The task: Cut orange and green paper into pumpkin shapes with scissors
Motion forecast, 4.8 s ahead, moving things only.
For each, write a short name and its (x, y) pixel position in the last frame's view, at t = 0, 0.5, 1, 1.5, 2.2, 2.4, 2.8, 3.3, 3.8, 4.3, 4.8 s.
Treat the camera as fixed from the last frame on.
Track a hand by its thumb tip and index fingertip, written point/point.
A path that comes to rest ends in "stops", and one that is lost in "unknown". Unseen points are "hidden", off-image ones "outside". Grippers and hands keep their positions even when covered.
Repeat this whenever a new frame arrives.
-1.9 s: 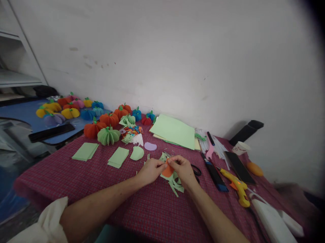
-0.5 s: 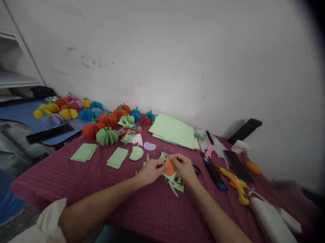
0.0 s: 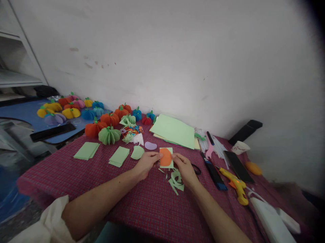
orange paper template stacked on green paper: (166, 158) (166, 156) (166, 157) (166, 159) (165, 171) (165, 174) (165, 164) (164, 159) stops
left hand: (164, 154)/(164, 160) (163, 153)/(163, 160) (164, 153)/(162, 161) (164, 155)/(165, 158) (167, 168)/(167, 169) (168, 173)/(166, 174) (167, 162)/(167, 162) (166, 158)/(167, 158) (168, 162)/(168, 162) (166, 161)/(167, 159) (166, 159)/(166, 159)
right hand: (173, 155)/(167, 156) (172, 157)/(168, 160) (171, 158)/(169, 162) (170, 159)/(173, 166) (170, 170)/(174, 176) (169, 173)/(173, 179) (171, 162)/(171, 166) (166, 164)/(167, 171) (166, 166)/(167, 174) (170, 163)/(169, 167) (171, 163)/(167, 155)

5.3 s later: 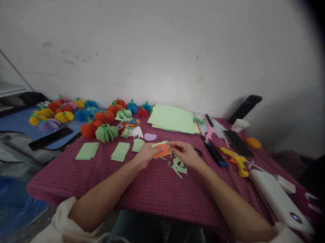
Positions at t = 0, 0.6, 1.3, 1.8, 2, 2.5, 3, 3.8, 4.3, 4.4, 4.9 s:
orange paper template stacked on green paper: (161, 150) (161, 150) (168, 141) (168, 141) (168, 141) (164, 143) (165, 143) stops
left hand: (165, 148)/(166, 148) (166, 148)/(167, 147) (162, 142)/(166, 144) (163, 143)/(166, 146) (163, 143)/(166, 146) (163, 143)/(165, 144) (164, 144)/(165, 148) (165, 146)/(166, 149) stops
right hand: (172, 149)/(166, 144) (168, 150)/(168, 142) (175, 142)/(177, 136) (175, 142)/(175, 140) (176, 141)/(177, 138) (176, 142)/(176, 140) (173, 145)/(173, 145) stops

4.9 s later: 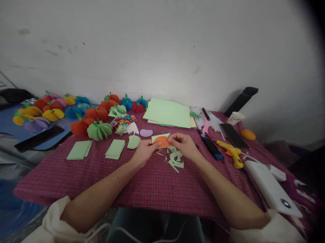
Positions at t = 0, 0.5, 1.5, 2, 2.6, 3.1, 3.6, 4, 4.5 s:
orange paper template stacked on green paper: (161, 141) (161, 141) (161, 142) (162, 142) (161, 142) (159, 142) (153, 139) (149, 135) (141, 129)
black-handled scissors: hidden hidden hidden (195, 146) (195, 146) (195, 146) (195, 146) (183, 146) (173, 136)
left hand: (161, 143)/(163, 145) (161, 142)/(164, 143) (161, 143)/(163, 145) (161, 143)/(163, 144) (164, 144)/(165, 141) (165, 145)/(166, 142) (158, 140)/(158, 138) (154, 136)/(153, 135) (146, 130)/(144, 128)
right hand: (169, 140)/(169, 142) (169, 140)/(169, 142) (169, 141)/(169, 143) (168, 142)/(171, 136) (168, 142)/(171, 133) (167, 144)/(170, 135) (180, 141)/(178, 137) (190, 151)/(184, 138) (173, 146)/(169, 134)

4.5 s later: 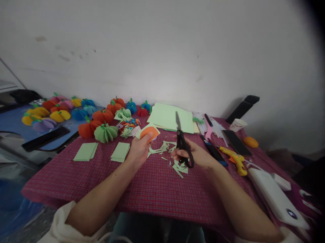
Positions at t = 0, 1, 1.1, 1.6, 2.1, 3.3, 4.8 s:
black-handled scissors: (181, 141) (162, 148) stops
right hand: (179, 151)/(174, 139) (167, 156)/(160, 151) stops

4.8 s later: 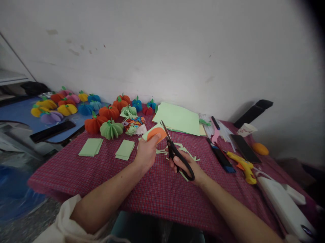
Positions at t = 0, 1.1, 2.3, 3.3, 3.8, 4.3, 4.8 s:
orange paper template stacked on green paper: (156, 134) (156, 134) (157, 135) (163, 140) (163, 141) (165, 143) (166, 144)
black-handled scissors: (173, 149) (175, 148) (180, 148) (184, 151) (184, 151) (189, 153) (187, 154)
left hand: (160, 135)/(159, 135) (161, 135)/(160, 133) (163, 135)/(162, 133) (168, 141)/(169, 138) (167, 142)/(169, 140) (171, 146)/(172, 143) (171, 146)/(173, 143)
right hand: (174, 158)/(167, 152) (177, 158)/(170, 152) (183, 160)/(175, 154) (187, 162)/(177, 152) (187, 162)/(178, 154) (193, 165)/(182, 155) (191, 166)/(180, 154)

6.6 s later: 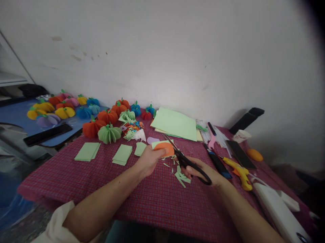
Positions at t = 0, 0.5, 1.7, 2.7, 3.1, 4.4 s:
orange paper template stacked on green paper: (164, 149) (164, 149) (167, 155) (170, 162) (170, 163) (171, 167)
black-handled scissors: (181, 158) (181, 158) (192, 164) (194, 167) (193, 167) (198, 168)
left hand: (168, 151)/(170, 149) (169, 151)/(170, 148) (172, 158)/(174, 155) (173, 166)/(177, 164) (173, 166)/(177, 164) (174, 171)/(176, 168)
right hand: (186, 169)/(176, 162) (189, 169)/(178, 166) (199, 176)/(191, 174) (200, 178)/(188, 171) (199, 178)/(187, 170) (204, 181)/(191, 174)

